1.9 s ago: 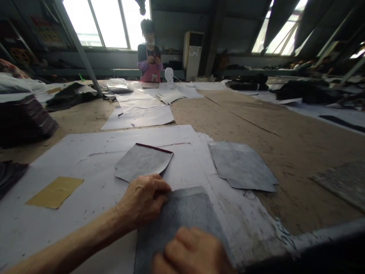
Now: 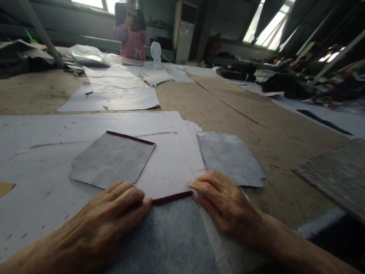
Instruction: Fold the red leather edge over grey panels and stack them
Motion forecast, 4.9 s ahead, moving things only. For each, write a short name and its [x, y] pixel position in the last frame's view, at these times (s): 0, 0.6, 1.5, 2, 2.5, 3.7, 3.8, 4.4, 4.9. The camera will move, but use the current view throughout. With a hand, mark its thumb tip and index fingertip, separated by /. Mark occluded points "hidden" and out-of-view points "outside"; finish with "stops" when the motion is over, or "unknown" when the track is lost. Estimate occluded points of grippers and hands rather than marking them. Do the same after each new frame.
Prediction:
grey panel with red leather edge: [164, 240] [158, 250] [137, 264] [135, 257] [126, 257] [127, 249] [127, 249] [134, 260] [109, 245]
left hand: [134, 211]/[155, 206] [133, 209]/[155, 210] [105, 211]/[130, 210] [109, 225]/[128, 218] [78, 259]/[111, 235] [83, 266]/[114, 236] [82, 264]/[113, 235] [80, 248]/[103, 218] [71, 230]/[79, 239]
right hand: [202, 194]/[189, 188] [204, 195]/[199, 200] [165, 213]/[145, 204] [149, 215]/[133, 205] [141, 214]/[123, 207] [145, 211]/[116, 205] [145, 214]/[113, 208] [143, 207]/[142, 207] [142, 207]/[141, 220]

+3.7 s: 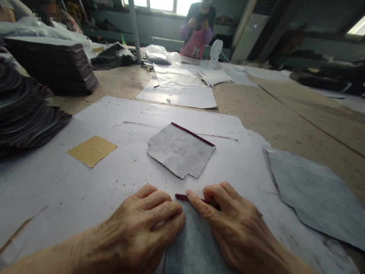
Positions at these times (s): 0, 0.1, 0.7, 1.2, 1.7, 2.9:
grey panel with red leather edge: [202, 242] [202, 242] outside [197, 246] [180, 156] [190, 155]
left hand: [169, 236]/[189, 223] [169, 234]/[189, 222] [168, 219]/[188, 204] [165, 202]/[164, 211] [177, 116]/[173, 123] [174, 151]/[182, 141]
right hand: [212, 213]/[188, 194] [210, 215]/[185, 196] [209, 208]/[209, 207] [217, 210]/[212, 220] [212, 137]/[208, 144] [204, 132]/[205, 131]

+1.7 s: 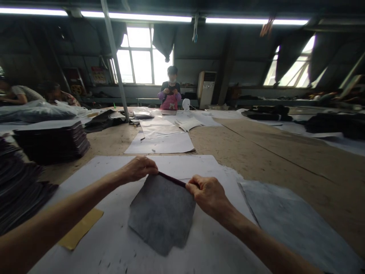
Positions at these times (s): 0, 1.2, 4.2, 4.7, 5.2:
grey panel with red leather edge: [163, 212] [177, 204] [172, 201] stops
grey panel with red leather edge: [297, 222] [297, 222] outside outside outside
left hand: [158, 170]/[156, 175] [161, 202]/[168, 190] [195, 260]/[207, 256] [198, 255]/[217, 261] [198, 267]/[216, 271]
right hand: [189, 184]/[189, 190] [185, 177]/[187, 175] outside [244, 259]/[232, 259] outside/[233, 267]

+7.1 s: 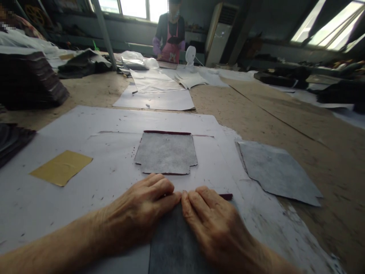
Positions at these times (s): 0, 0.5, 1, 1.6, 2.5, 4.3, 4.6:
grey panel with red leather edge: [185, 240] [184, 237] [179, 231] [179, 231] [186, 247] [182, 215] [176, 180]
left hand: [165, 201]/[182, 202] [152, 207]/[170, 203] [140, 235]/[161, 220] [141, 238]/[160, 220] [138, 245]/[164, 227] [147, 192]/[148, 195] [147, 139]/[146, 147]
right hand: [193, 212]/[180, 200] [187, 211]/[171, 195] [183, 206]/[163, 194] [182, 206]/[160, 195] [191, 208]/[169, 196] [199, 190]/[200, 202] [200, 144]/[201, 152]

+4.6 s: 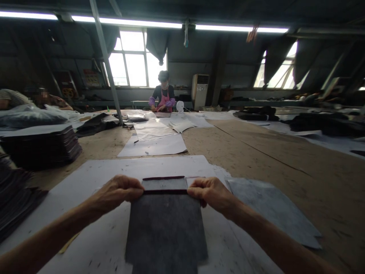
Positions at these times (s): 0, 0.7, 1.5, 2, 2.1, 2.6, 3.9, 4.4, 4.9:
grey panel with red leather edge: [166, 231] [164, 200] [160, 199] stops
grey panel with red leather edge: [273, 209] [273, 209] [273, 209] [273, 209] [266, 206] [260, 198] hidden [242, 267] outside
left hand: [144, 191]/[143, 198] [149, 177]/[150, 179] unknown
right hand: [189, 190]/[190, 197] [181, 174]/[182, 175] [230, 217]/[227, 206] [268, 241]/[268, 242] [273, 238]/[266, 238] [267, 208]/[277, 223] unknown

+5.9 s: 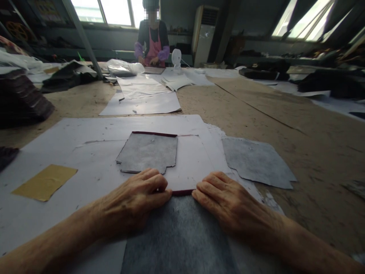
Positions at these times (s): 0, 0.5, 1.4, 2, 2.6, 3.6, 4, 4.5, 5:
grey panel with red leather edge: [178, 234] [179, 227] [179, 230] [165, 236] [161, 234] [153, 223] [153, 221] [153, 223] [154, 229]
left hand: [153, 197]/[174, 200] [155, 192]/[176, 197] [157, 192]/[178, 199] [149, 191]/[169, 193] [145, 201]/[159, 200] [121, 198]/[147, 190] [124, 225]/[141, 212] [123, 230]/[142, 210] [123, 228]/[141, 213]
right hand: [203, 200]/[194, 199] [215, 192]/[204, 194] [227, 182]/[224, 180] [187, 206]/[176, 205] [181, 204]/[165, 196] [168, 200]/[149, 190] [166, 197]/[141, 189] [166, 199]/[136, 192] [171, 189]/[151, 186]

